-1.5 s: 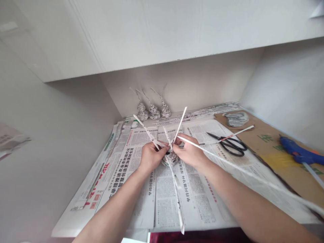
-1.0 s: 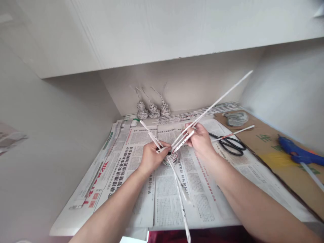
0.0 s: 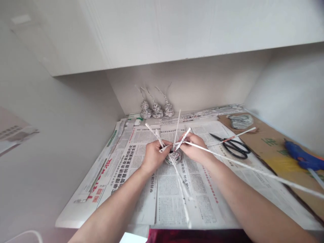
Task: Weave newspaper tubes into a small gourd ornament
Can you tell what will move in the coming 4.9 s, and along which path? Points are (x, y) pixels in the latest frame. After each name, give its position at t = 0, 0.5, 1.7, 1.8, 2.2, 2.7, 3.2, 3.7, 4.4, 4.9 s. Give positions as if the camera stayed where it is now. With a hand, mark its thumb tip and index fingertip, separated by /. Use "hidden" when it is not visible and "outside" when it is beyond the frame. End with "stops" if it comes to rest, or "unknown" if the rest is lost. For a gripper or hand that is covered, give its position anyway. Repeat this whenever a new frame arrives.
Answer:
left hand: (171, 146)/(173, 145) (168, 143)/(169, 143) (171, 149)/(170, 147) (171, 149)/(170, 147) (168, 144)/(166, 145) (168, 143)/(166, 144) (169, 146)/(169, 145) (168, 154)/(171, 143) (170, 150)/(168, 151) (174, 148)/(171, 144)
right hand: (177, 144)/(179, 142) (173, 145)/(177, 147) (172, 146)/(172, 145) (173, 145)/(171, 145) (173, 143)/(176, 141) (174, 138)/(174, 143) (171, 143)/(173, 148) (172, 143)/(175, 149) (171, 146)/(174, 151) (171, 146)/(171, 148)

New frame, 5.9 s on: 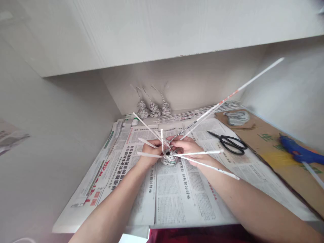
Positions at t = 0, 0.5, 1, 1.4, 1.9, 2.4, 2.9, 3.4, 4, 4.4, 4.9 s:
right hand: (171, 142)/(170, 139) (172, 141)/(172, 140) (176, 144)/(184, 150) (171, 143)/(172, 142) (175, 135)/(173, 143) (171, 148)/(171, 147) (174, 147)/(173, 146) (171, 141)/(175, 142) (172, 146)/(172, 143) (172, 150)/(171, 143) (170, 145)/(172, 145)

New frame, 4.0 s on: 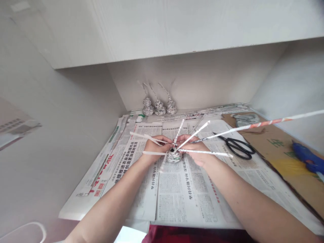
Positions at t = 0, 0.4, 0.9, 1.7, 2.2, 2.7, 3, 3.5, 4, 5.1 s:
partly woven newspaper gourd with protruding tubes: (174, 155) (173, 156) (173, 157) (175, 160) (174, 151) (170, 145) (169, 148) (173, 151) (176, 153) (178, 157)
left hand: (174, 145)/(172, 144) (174, 144)/(172, 143) (176, 146)/(173, 143) (178, 151)/(174, 147) (173, 142)/(167, 143) (167, 137)/(162, 139) (166, 138)/(163, 139) (171, 140)/(167, 141) (175, 142)/(172, 139) (177, 147)/(178, 146)
right hand: (177, 145)/(177, 142) (176, 148)/(175, 142) (174, 143)/(177, 144) (175, 141)/(175, 143) (178, 138)/(177, 139) (179, 137)/(179, 148) (173, 142)/(174, 146) (177, 138)/(182, 138) (177, 141)/(176, 143) (178, 141)/(179, 142)

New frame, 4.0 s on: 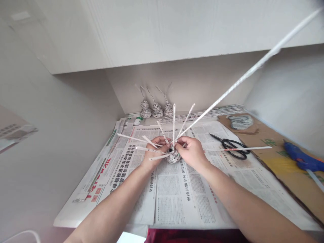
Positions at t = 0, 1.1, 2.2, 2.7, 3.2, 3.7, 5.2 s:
partly woven newspaper gourd with protruding tubes: (174, 155) (176, 159) (167, 157) (164, 160) (170, 162) (174, 162) (173, 162)
left hand: (173, 145)/(170, 141) (174, 149)/(176, 148) (167, 147)/(168, 145) (167, 149)/(168, 147) (172, 152)/(174, 143) (171, 155)/(174, 146) (174, 151)/(171, 150)
right hand: (175, 143)/(174, 145) (176, 143)/(177, 144) (170, 147)/(172, 150) (168, 153)/(172, 153) (175, 150)/(176, 150) (178, 150)/(177, 151) (176, 152)/(177, 153)

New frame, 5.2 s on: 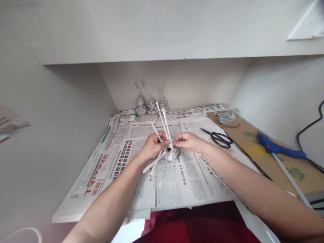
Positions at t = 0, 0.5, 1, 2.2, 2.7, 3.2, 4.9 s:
left hand: (171, 143)/(168, 142) (173, 144)/(171, 141) (171, 140)/(168, 141) (173, 148)/(173, 144) (169, 142)/(165, 143) (168, 142)/(164, 142) (173, 145)/(174, 144)
right hand: (173, 144)/(174, 145) (174, 147)/(175, 146) (175, 147)/(173, 148) (178, 142)/(179, 145) (178, 141)/(176, 140) (187, 122)/(185, 117) (174, 127)/(176, 134)

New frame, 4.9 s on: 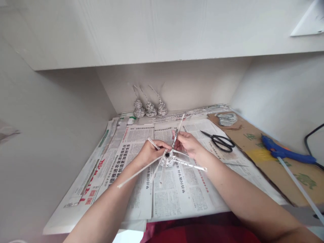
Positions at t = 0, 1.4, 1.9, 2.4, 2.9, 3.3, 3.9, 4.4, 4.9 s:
left hand: (171, 150)/(172, 149) (170, 147)/(169, 147) (172, 150)/(167, 148) (171, 149)/(171, 144) (169, 145)/(166, 145) (169, 145)/(165, 144) (172, 144)/(172, 147) (170, 146)/(170, 146) (166, 140)/(165, 139)
right hand: (172, 131)/(174, 138) (178, 157)/(179, 156) (177, 157)/(175, 156) (177, 155)/(173, 149) (178, 155)/(173, 152) (179, 154)/(174, 151) (180, 155)/(173, 153) (178, 154)/(175, 152) (175, 150)/(175, 147)

